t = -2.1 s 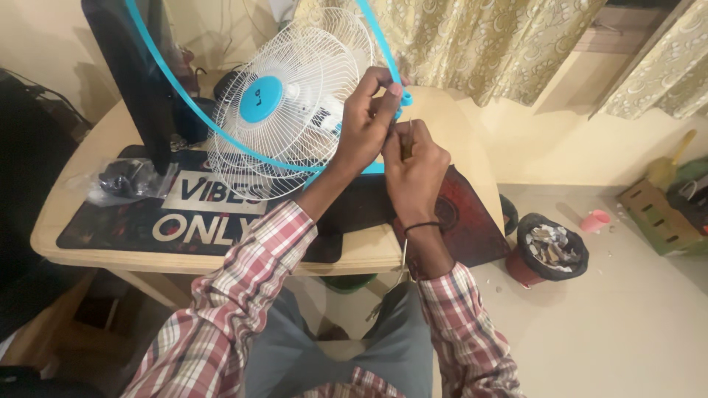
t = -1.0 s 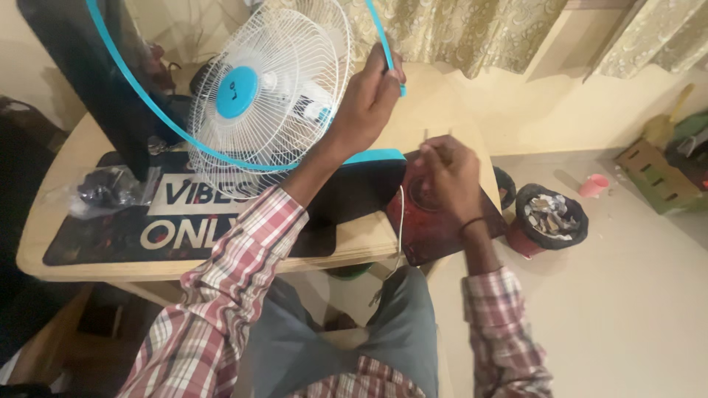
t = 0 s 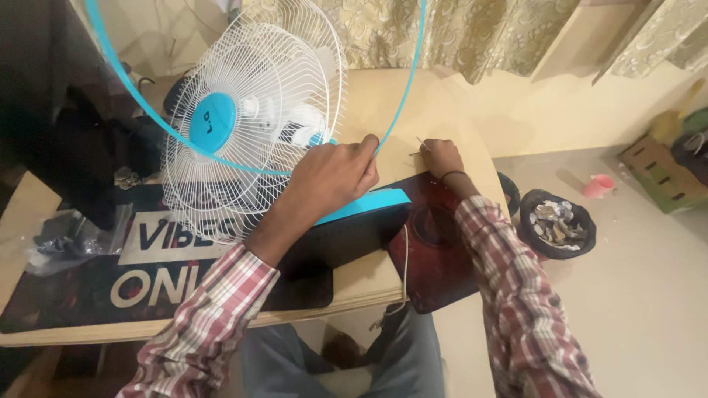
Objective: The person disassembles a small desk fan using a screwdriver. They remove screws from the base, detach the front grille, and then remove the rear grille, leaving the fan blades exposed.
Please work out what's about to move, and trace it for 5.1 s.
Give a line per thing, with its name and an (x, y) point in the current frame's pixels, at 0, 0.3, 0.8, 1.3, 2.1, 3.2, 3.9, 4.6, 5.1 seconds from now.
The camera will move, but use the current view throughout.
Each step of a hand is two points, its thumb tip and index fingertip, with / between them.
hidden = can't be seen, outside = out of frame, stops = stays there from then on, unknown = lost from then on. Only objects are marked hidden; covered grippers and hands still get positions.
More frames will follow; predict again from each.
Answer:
blue plastic rim ring: (254, 44) (320, 60) (310, 53) (343, 55) (556, 79) (409, 140) (405, 145) (400, 155) (400, 155)
yellow-handled screwdriver: (427, 148) (451, 137) (429, 147) (480, 172) (572, 233) (466, 190) (467, 207) (399, 164) (406, 186)
left hand: (373, 163)/(363, 152) (377, 165)/(367, 155) (371, 164)/(360, 154) (380, 172)/(371, 166) (495, 232)/(489, 199) (421, 204)/(428, 172) (357, 230)/(350, 202) (267, 270)/(263, 245) (299, 274)/(288, 245)
right hand: (423, 149)/(424, 150) (438, 143)/(442, 143) (424, 151)/(426, 151) (476, 127)/(471, 126) (606, 182)/(612, 162) (449, 168)/(456, 180) (461, 193)/(466, 173) (398, 174)/(397, 162) (407, 182)/(402, 175)

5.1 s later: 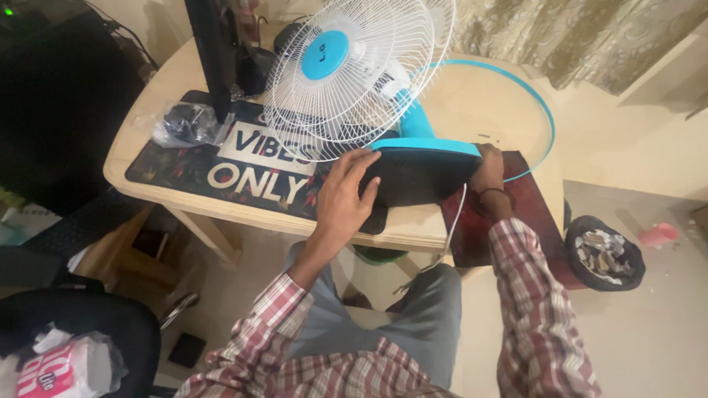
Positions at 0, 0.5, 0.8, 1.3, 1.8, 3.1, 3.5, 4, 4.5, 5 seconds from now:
white front grille with blue cap: (335, 66) (335, 66) (335, 66) (335, 66) (338, 63) outside outside (494, 36) (442, 64) (446, 70)
yellow-handled screwdriver: (475, 150) (480, 172) (480, 172) (480, 172) (480, 172) (480, 172) (480, 172) hidden hidden hidden
left hand: (377, 181)/(377, 153) (445, 169)/(455, 146) (433, 183)/(449, 140) (442, 158)/(441, 120) (275, 140)/(278, 141) (308, 62)/(305, 55) (387, 46)/(368, 32) (330, 27)/(397, 17) (344, 110)/(339, 84) (339, 110)/(344, 90)
right hand: (472, 153)/(469, 146) (506, 181)/(506, 173) (495, 211)/(495, 202) (468, 196)/(473, 182) (410, 54)/(452, 8) (495, 56)/(518, 24) (614, 72)/outside (478, 169)/(472, 146) (430, 197)/(428, 190) (443, 205)/(469, 174)

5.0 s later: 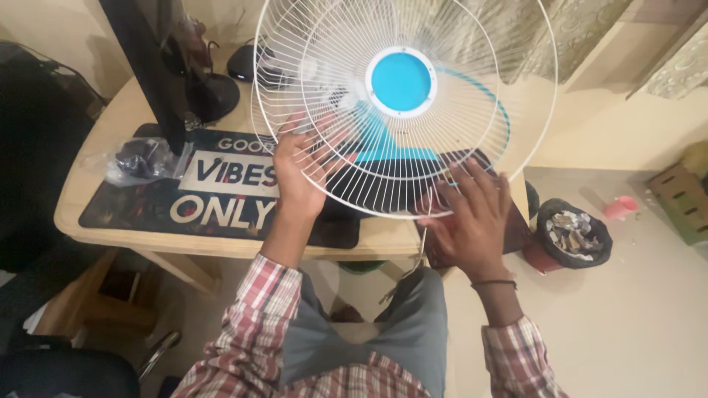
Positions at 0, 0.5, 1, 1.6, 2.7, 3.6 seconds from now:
white front grille with blue cap: (403, 81) (399, 84) (389, 85) (384, 100) (398, 104) (375, 98)
left hand: (300, 134)/(303, 111) (298, 137)/(298, 114) (286, 139)/(287, 116) (264, 133)/(273, 113) (363, 126)/(366, 99) (275, 132)/(294, 122)
right hand: (417, 216)/(438, 182) (432, 166)/(436, 155) (375, 152)/(383, 113) (360, 185)/(370, 129) (363, 181)/(376, 129) (361, 148)/(358, 125)

